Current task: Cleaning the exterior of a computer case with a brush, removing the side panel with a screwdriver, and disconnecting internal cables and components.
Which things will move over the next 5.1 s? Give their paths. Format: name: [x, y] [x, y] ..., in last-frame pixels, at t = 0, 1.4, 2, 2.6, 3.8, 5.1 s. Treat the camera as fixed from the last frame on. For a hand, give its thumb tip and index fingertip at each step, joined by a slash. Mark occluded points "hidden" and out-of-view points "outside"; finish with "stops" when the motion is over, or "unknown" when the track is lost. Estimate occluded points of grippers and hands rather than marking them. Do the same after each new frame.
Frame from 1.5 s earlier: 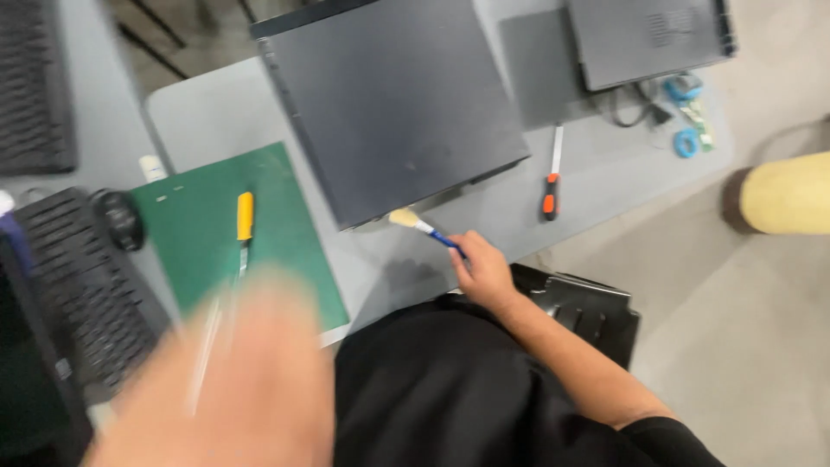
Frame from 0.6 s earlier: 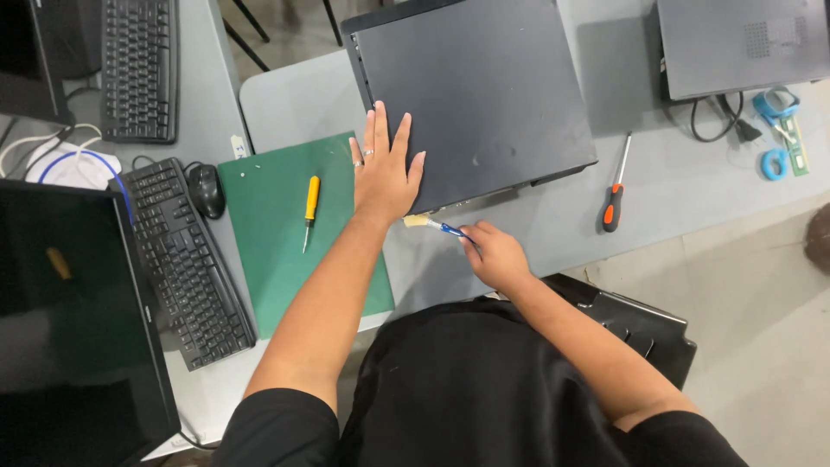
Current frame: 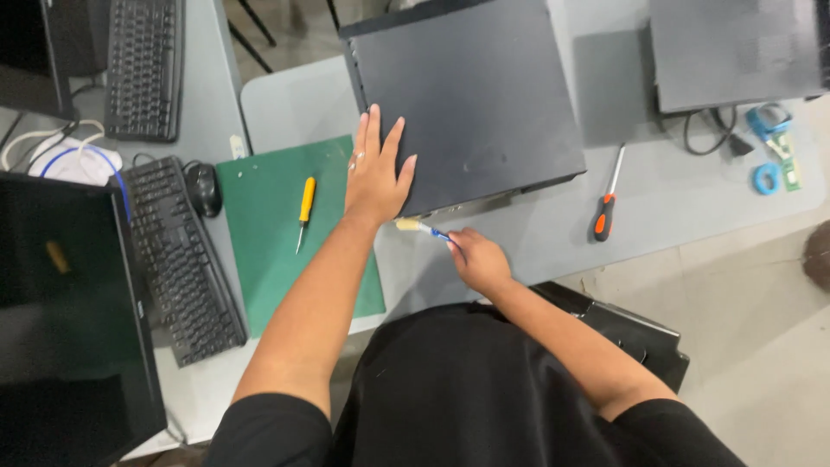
blue-handled paintbrush: [432, 231] [456, 225] [453, 227] [510, 222] [635, 180] hidden
dark gray case side panel: [467, 106] [467, 106] [467, 106] [467, 106] [487, 126] hidden
left hand: [413, 159]/[401, 123] [413, 162]/[400, 125] [411, 162]/[399, 127] [413, 164]/[394, 126] [394, 154]/[387, 122] [381, 177]/[357, 149]
right hand: [450, 244]/[448, 238] [471, 246]/[468, 240] [469, 244]/[471, 244] [518, 239]/[524, 246] [591, 192]/[593, 193] unknown

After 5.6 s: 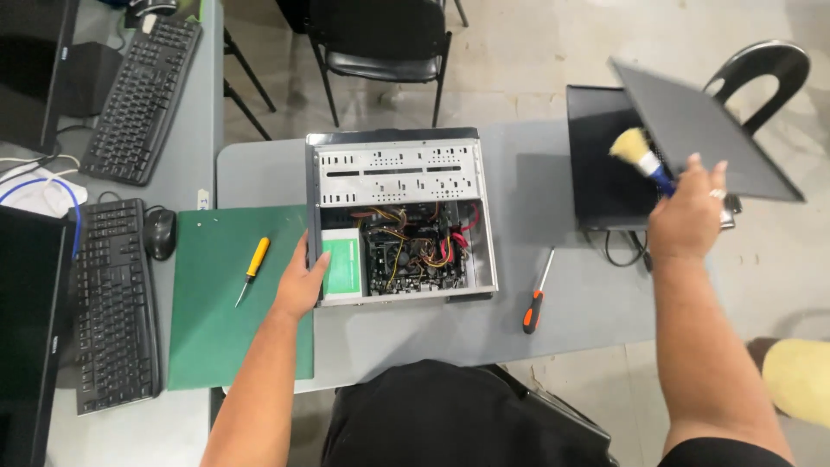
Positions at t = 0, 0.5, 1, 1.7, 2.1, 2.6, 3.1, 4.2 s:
blue-handled paintbrush: [654, 169] [578, 214] [569, 207] [567, 271] [498, 317] [499, 247] stops
dark gray case side panel: [707, 132] [663, 162] [652, 158] [608, 166] stops
orange and black screwdriver: [538, 294] [538, 294] [538, 294] [538, 294] [538, 294] [528, 307] [519, 301] [521, 282]
left hand: [324, 253]/[306, 230] [330, 255]/[308, 239] [330, 259]/[311, 243] [328, 255]/[309, 240] [333, 270]/[316, 251] [334, 276]/[319, 242] [329, 275]/[315, 240] [339, 293]/[317, 247]
right hand: [677, 198]/[693, 158] [600, 223]/[612, 211] [586, 219]/[594, 199] [557, 271]/[548, 274] [499, 335]/[509, 316] [523, 323]/[544, 312] [508, 320]/[531, 309] [449, 260]/[455, 254]

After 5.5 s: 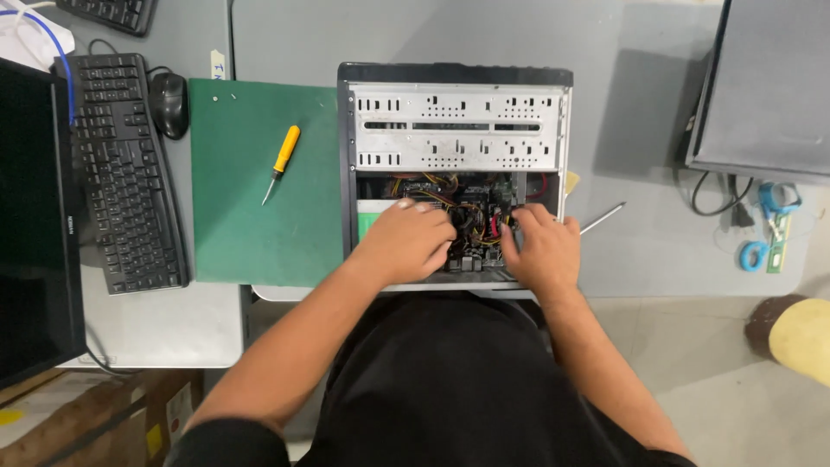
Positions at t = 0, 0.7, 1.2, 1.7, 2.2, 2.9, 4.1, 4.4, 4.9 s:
left hand: [444, 245]/[439, 240] [442, 220]/[458, 193] [437, 214]/[454, 198] [431, 264]/[427, 259] [430, 251]/[429, 247] [438, 265]/[432, 248] stops
right hand: [503, 228]/[514, 216] [512, 225]/[516, 219] [479, 260]/[488, 250] [492, 235]/[503, 243] [496, 231]/[500, 240] [474, 246]/[487, 233] [500, 218]/[513, 220] [505, 216]/[514, 219] [495, 233]/[510, 247]

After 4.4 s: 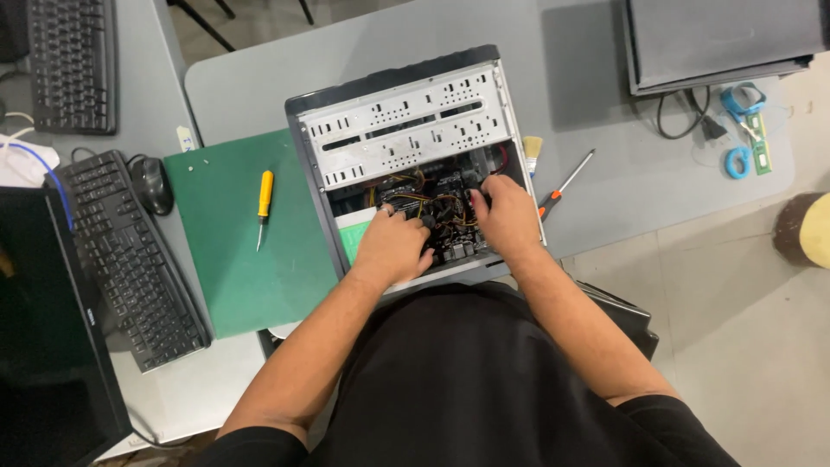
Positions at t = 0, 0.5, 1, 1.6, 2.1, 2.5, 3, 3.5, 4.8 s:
multicolored power cable bundle: [438, 204] [438, 204] [436, 216] [399, 199] [301, 167] [278, 187] [301, 196] [299, 186] [299, 186]
left hand: [430, 252]/[421, 240] [430, 253]/[419, 241] [443, 242]/[439, 240] [381, 214]/[391, 214] [275, 191]/[289, 184] [254, 210]/[263, 213] [308, 237]/[303, 221] [362, 247]/[347, 221] [361, 248]/[351, 224]
right hand: [475, 193]/[485, 193] [471, 211]/[488, 220] [457, 244]/[475, 253] [481, 202]/[471, 218] [464, 217]/[464, 227] [465, 217]/[462, 227] [421, 239]/[420, 239] [411, 258]/[416, 254] [411, 257]/[412, 252]

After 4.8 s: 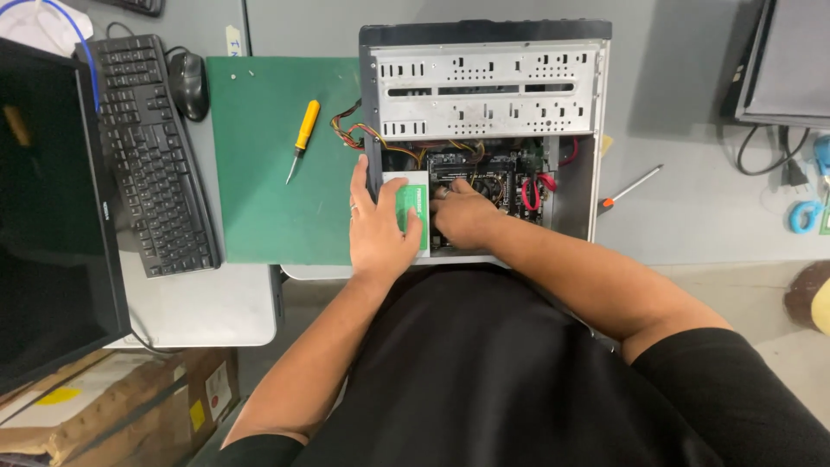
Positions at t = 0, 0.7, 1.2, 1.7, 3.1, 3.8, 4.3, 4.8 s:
red SATA cable: [537, 189] [537, 189] [537, 189] [537, 189] hidden [545, 175] [558, 205] [519, 183]
left hand: [408, 212]/[403, 184] [409, 213]/[400, 187] [405, 210]/[400, 184] [396, 204]/[396, 181] [546, 181]/[566, 154] [553, 178]/[561, 150] [556, 175]/[565, 152] [510, 232]/[504, 233]
right hand: [446, 230]/[448, 225] [446, 235]/[451, 233] [444, 239]/[448, 234] [442, 239]/[448, 231] [534, 195]/[538, 206] [540, 197]/[539, 209] [564, 224]/[567, 222] [579, 210]/[588, 232]

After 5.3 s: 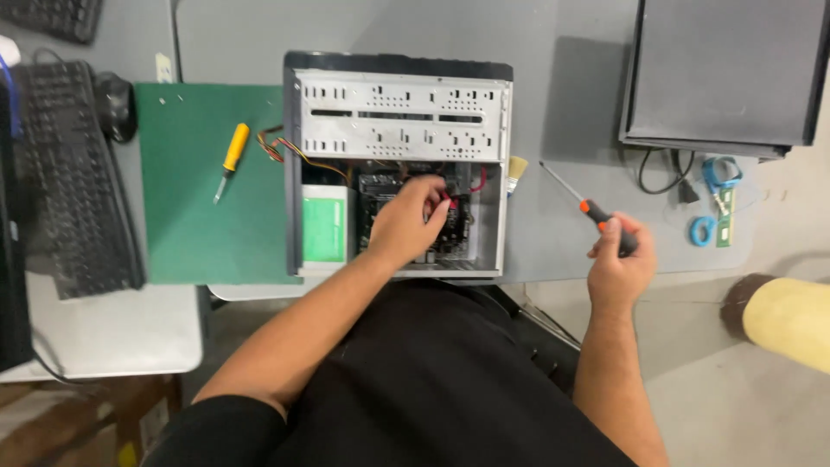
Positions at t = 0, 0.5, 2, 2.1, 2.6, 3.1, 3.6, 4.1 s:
orange and black screwdriver: [589, 209] [550, 153] [469, 140] [469, 140] [478, 136] [471, 149] [466, 150] [483, 137]
red SATA cable: [453, 200] [471, 196] [429, 194] stops
left hand: [448, 206]/[443, 185] [469, 207]/[457, 170] [473, 287]/[463, 202] [474, 288]/[464, 204] [474, 288]/[466, 207] [473, 288]/[467, 215] stops
right hand: [613, 221]/[612, 218] [586, 138]/[588, 136] [485, 107]/[508, 118] [475, 91]/[520, 131] [485, 91]/[517, 107] [479, 135]/[486, 90] [478, 159]/[477, 109] [476, 107]/[527, 76]

